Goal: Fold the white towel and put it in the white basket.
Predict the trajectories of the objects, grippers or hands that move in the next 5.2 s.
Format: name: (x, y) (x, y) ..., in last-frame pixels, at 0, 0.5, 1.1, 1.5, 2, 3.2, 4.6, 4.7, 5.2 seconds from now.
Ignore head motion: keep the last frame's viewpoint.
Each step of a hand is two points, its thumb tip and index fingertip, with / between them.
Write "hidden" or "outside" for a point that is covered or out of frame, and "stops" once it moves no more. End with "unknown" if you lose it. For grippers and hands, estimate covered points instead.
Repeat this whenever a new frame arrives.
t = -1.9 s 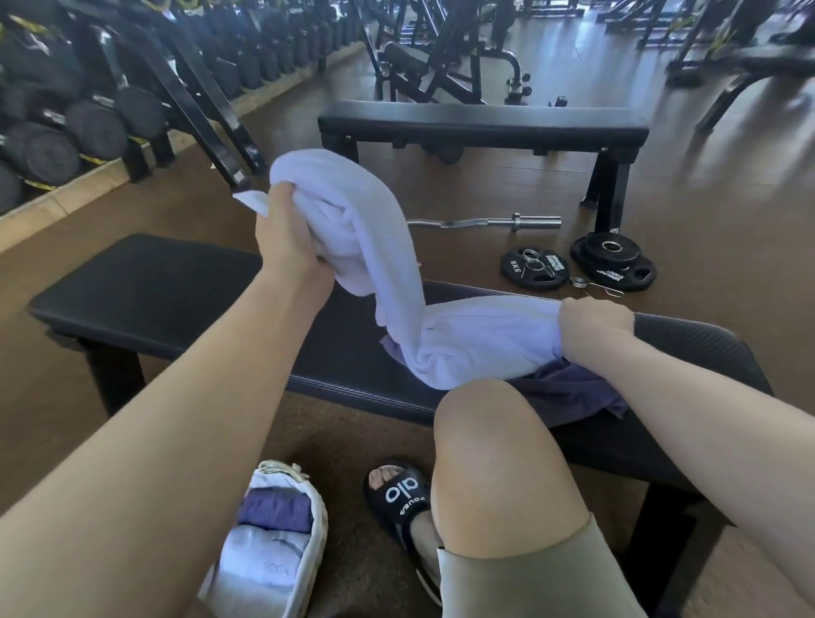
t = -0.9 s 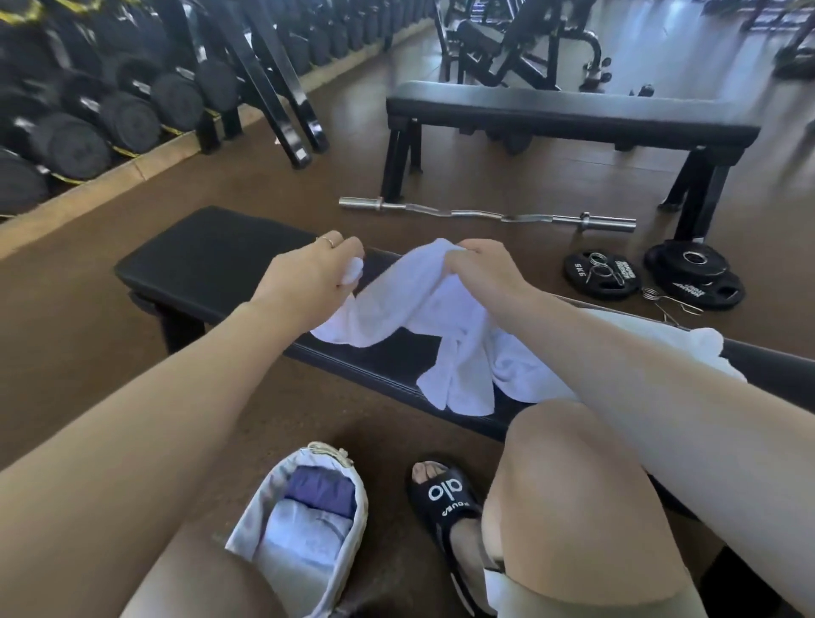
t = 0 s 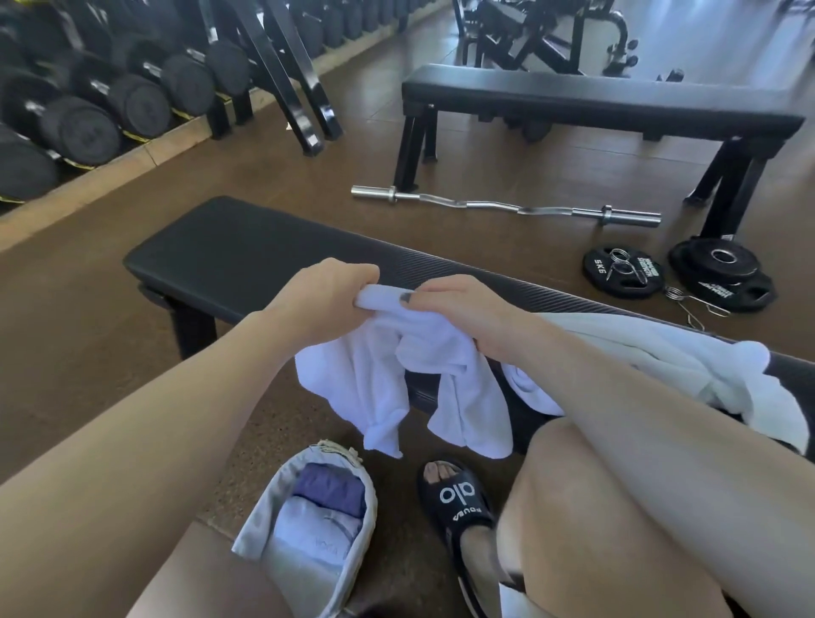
white towel: (407, 350) (380, 341) (363, 161) (365, 260) (367, 300) (374, 314) (353, 335) stops
left hand: (360, 298)/(350, 298) (327, 300)/(311, 292) (210, 87)/(216, 49) (219, 263)/(212, 209) (183, 324)/(190, 295) (240, 284)/(246, 292) (284, 273)/(268, 253) (281, 269)/(264, 248) (270, 262)/(250, 247)
right hand: (403, 300)/(409, 313) (434, 294)/(439, 282) (496, 86)/(476, 82) (437, 307)/(425, 308) (378, 383)/(372, 361) (329, 329)/(333, 293) (309, 230)/(305, 229) (309, 216)/(307, 217) (321, 210)/(329, 202)

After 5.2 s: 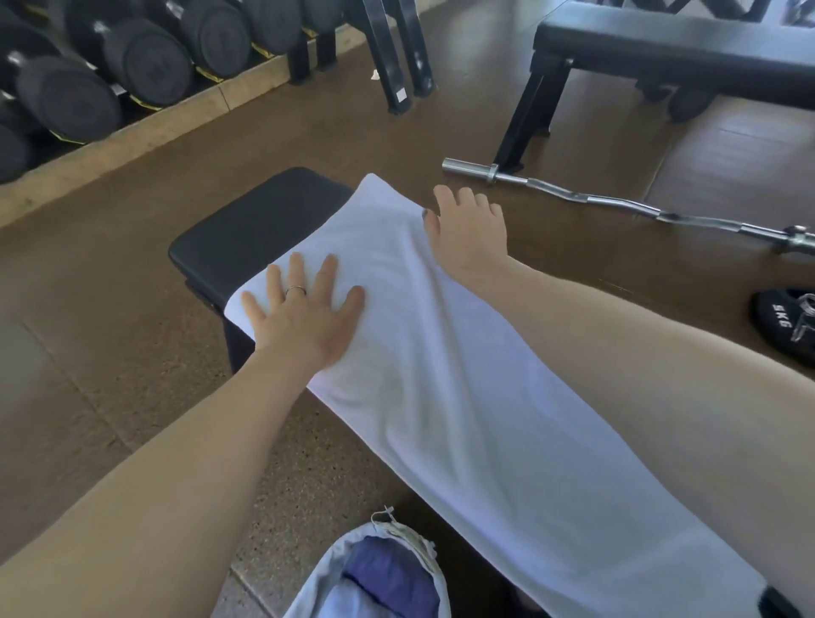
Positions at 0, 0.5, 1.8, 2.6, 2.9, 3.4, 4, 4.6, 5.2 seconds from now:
white towel: (465, 408) (495, 395) (531, 401) (515, 408) (467, 370) (396, 339) (360, 315) (358, 305) (470, 361)
left hand: (357, 286)/(330, 255) (289, 346)/(279, 352) outside outside (494, 437)/(481, 472) (263, 324)/(245, 362) (229, 286)/(227, 312) (308, 337)/(269, 362) (454, 506)/(462, 513)
right hand: (435, 210)/(446, 197) (474, 333)/(469, 287) outside/(790, 348) (798, 348)/(780, 323) (641, 252)/(642, 249) (442, 191)/(448, 213) (374, 189)/(381, 201) (439, 223)/(461, 213) (649, 309)/(635, 309)

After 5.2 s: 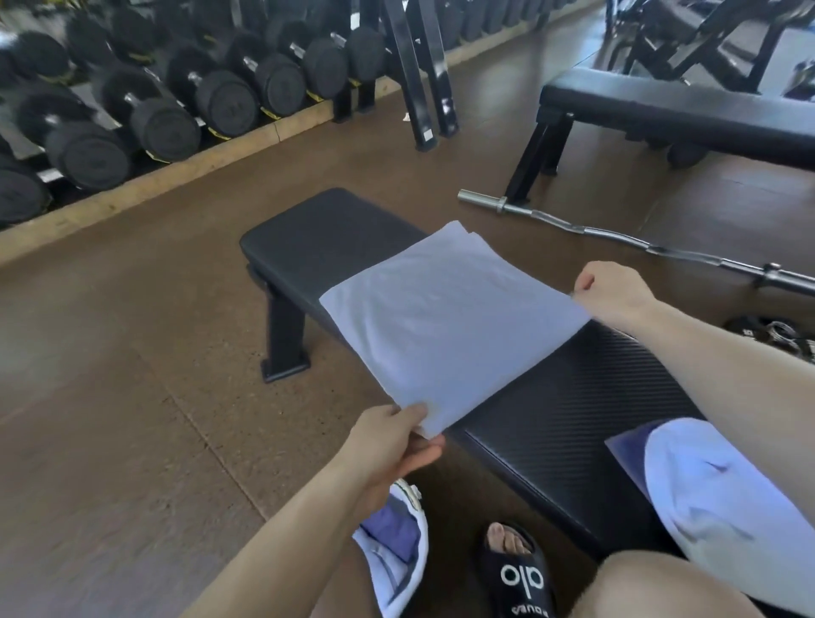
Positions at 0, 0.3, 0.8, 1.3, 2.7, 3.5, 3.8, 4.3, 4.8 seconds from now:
white towel: (448, 321) (483, 348) (480, 358) (475, 357) (466, 310) (465, 354) (466, 352) (458, 352) (451, 343)
left hand: (426, 407)/(432, 417) (465, 450)/(465, 474) (378, 323)/(360, 308) (372, 316)/(356, 325) (356, 255)/(346, 266) (343, 293)/(335, 302) (344, 294)/(337, 301) (344, 295)/(335, 303) (351, 301)/(343, 296)
right hand: (585, 296)/(575, 297) (613, 310)/(604, 308) (511, 253)/(510, 243) (514, 239)/(509, 243) (525, 179)/(515, 182) (486, 238)/(477, 244) (469, 246)/(466, 250) (474, 231)/(475, 238) (473, 222)/(476, 228)

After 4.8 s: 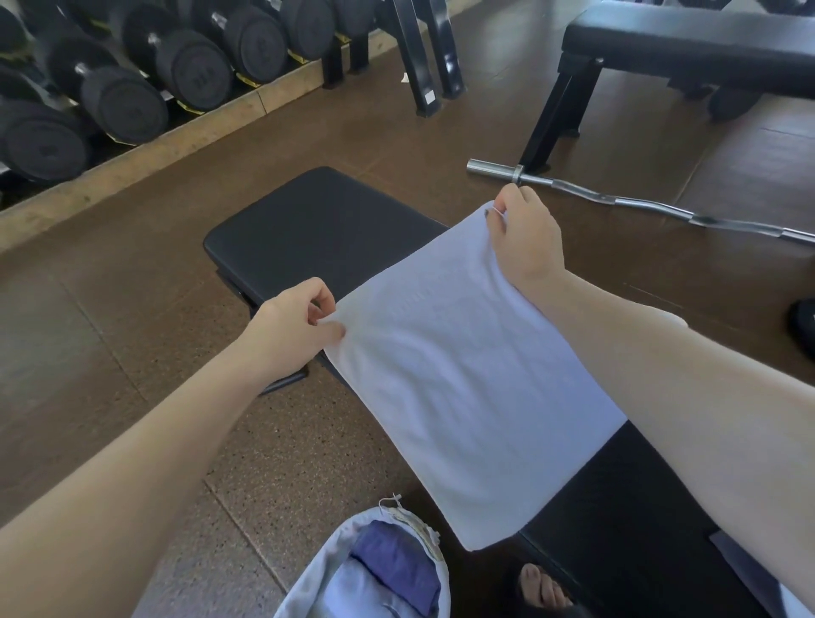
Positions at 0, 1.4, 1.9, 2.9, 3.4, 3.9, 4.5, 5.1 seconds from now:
white towel: (474, 372) (462, 304) (461, 301) (461, 349) (507, 334) (591, 576) (500, 479) (508, 458)
left hand: (342, 324)/(330, 318) (203, 216)/(202, 240) (108, 173)/(34, 185) (63, 214)/(98, 195) (159, 116)/(263, 153) (716, 18)/(647, 183) (569, 151)/(519, 178) (344, 195)/(316, 182)
right hand: (498, 208)/(502, 216) (659, 26)/(659, 80) outside (782, 76)/(771, 64) outside/(779, 66) (562, 214)/(590, 133) (652, 331)/(573, 195) (696, 224)/(745, 241)

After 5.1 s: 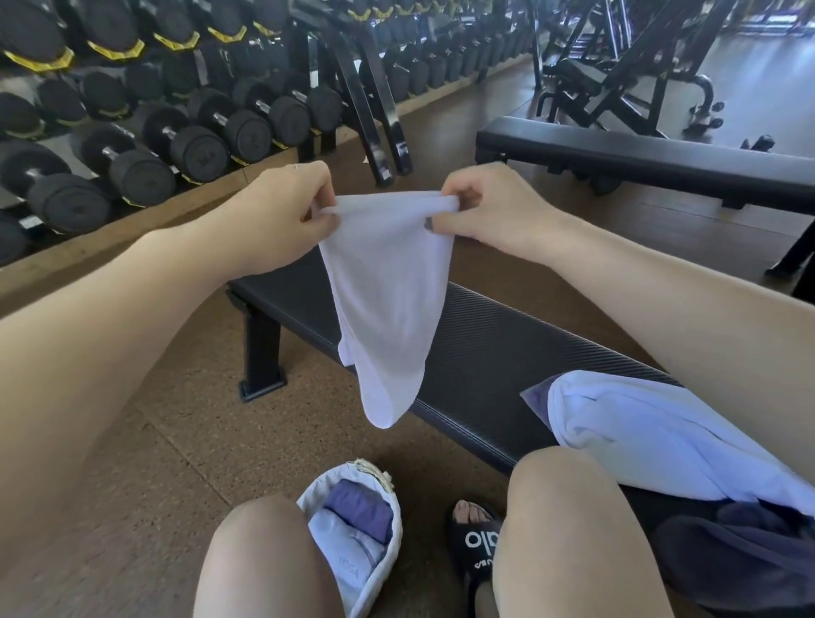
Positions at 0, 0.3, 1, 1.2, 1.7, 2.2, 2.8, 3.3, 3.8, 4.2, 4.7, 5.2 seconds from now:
white towel: (388, 296) (405, 280) (408, 279) (397, 289) (478, 276) (411, 336) (403, 328) (399, 322) (405, 325) (412, 331) stops
left hand: (336, 210)/(328, 207) (342, 207)/(333, 205) (359, 156)/(402, 169) (369, 152)/(413, 166) (381, 225)/(402, 229) (319, 313)/(335, 312) (381, 333)/(365, 303) (445, 368)/(445, 353) (430, 390)/(445, 364) (433, 405)/(440, 388) (424, 403)/(431, 394) (417, 398)/(426, 407)
right hand: (431, 219)/(447, 225) (438, 201)/(453, 200) (457, 212)/(445, 210) (448, 267)/(430, 259) (519, 243)/(479, 215) (421, 297)/(418, 292) (454, 333)/(476, 330) (486, 334)/(483, 344) (492, 342)/(490, 339) (493, 341)/(480, 338) (508, 348)/(480, 349) (497, 361)/(485, 354)

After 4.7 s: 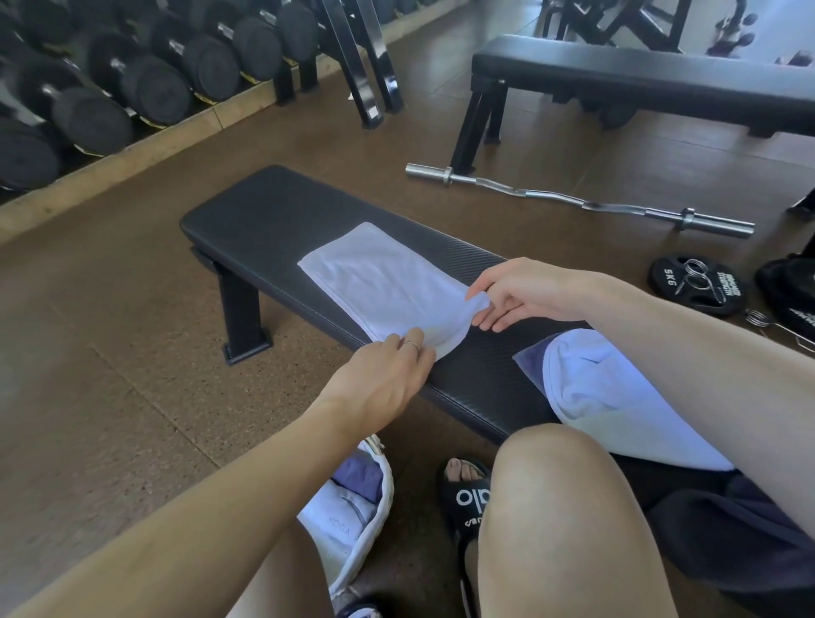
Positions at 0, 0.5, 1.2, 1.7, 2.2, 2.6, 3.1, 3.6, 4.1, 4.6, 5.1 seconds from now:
white towel: (390, 289) (391, 291) (383, 287) (378, 287) (377, 283) (380, 283) (373, 275) (371, 275) (370, 267) (375, 282) (370, 291)
left hand: (404, 370)/(412, 359) (394, 366)/(407, 375) (370, 328)/(368, 326) (370, 331)/(359, 319) (419, 354)/(413, 339) (403, 343)/(412, 321) (363, 304)/(374, 289) (344, 284)/(346, 279) (380, 303)/(377, 295) (376, 315)/(372, 308) (335, 286)/(334, 293)
right hand: (501, 306)/(468, 307) (488, 320)/(474, 313) (445, 282)/(464, 300) (449, 283)/(461, 292) (455, 289)/(441, 289) (469, 317)/(439, 293) (435, 298)/(434, 289) (419, 269)/(444, 280) (420, 273)/(439, 272) (438, 294)/(412, 269) (404, 282)/(419, 289)

